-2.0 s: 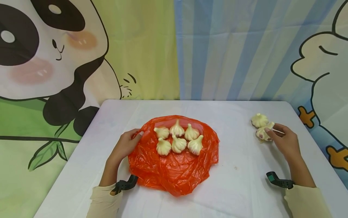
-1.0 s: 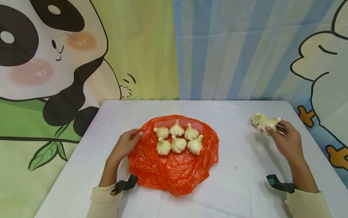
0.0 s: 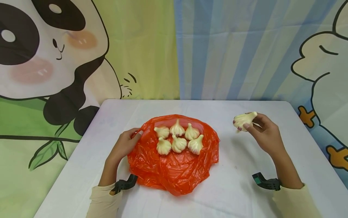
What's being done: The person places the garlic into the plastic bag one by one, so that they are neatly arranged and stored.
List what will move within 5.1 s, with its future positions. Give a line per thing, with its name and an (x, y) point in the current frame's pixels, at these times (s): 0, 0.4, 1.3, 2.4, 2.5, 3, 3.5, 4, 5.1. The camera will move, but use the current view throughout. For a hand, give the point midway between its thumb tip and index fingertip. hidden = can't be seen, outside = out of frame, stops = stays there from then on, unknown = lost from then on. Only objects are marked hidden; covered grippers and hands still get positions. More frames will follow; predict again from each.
white garlic bulb: (244, 121) (228, 122) (195, 135) (168, 150) (167, 151) (165, 158) (168, 160) stops
right hand: (247, 119) (229, 120) (196, 134) (167, 150) (166, 150) (164, 158) (165, 160) (164, 157) (197, 136)

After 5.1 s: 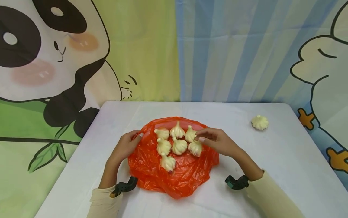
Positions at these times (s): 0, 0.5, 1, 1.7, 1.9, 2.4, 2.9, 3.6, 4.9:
white garlic bulb: (259, 122) (259, 122) (259, 122) (259, 122) (259, 122) (260, 122) (258, 123) (250, 124) (223, 124)
right hand: (197, 138) (224, 132) (245, 129) (268, 124) (268, 120) (262, 119) (258, 119) (250, 120) (224, 119)

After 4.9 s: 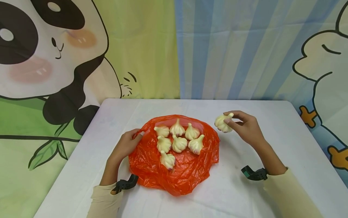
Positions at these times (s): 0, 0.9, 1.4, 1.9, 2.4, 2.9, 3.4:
white garlic bulb: (223, 123) (209, 129) (199, 137) (190, 148) (183, 160) stops
right hand: (224, 117) (208, 124) (197, 135) (185, 145) (177, 158) (177, 159) (179, 156)

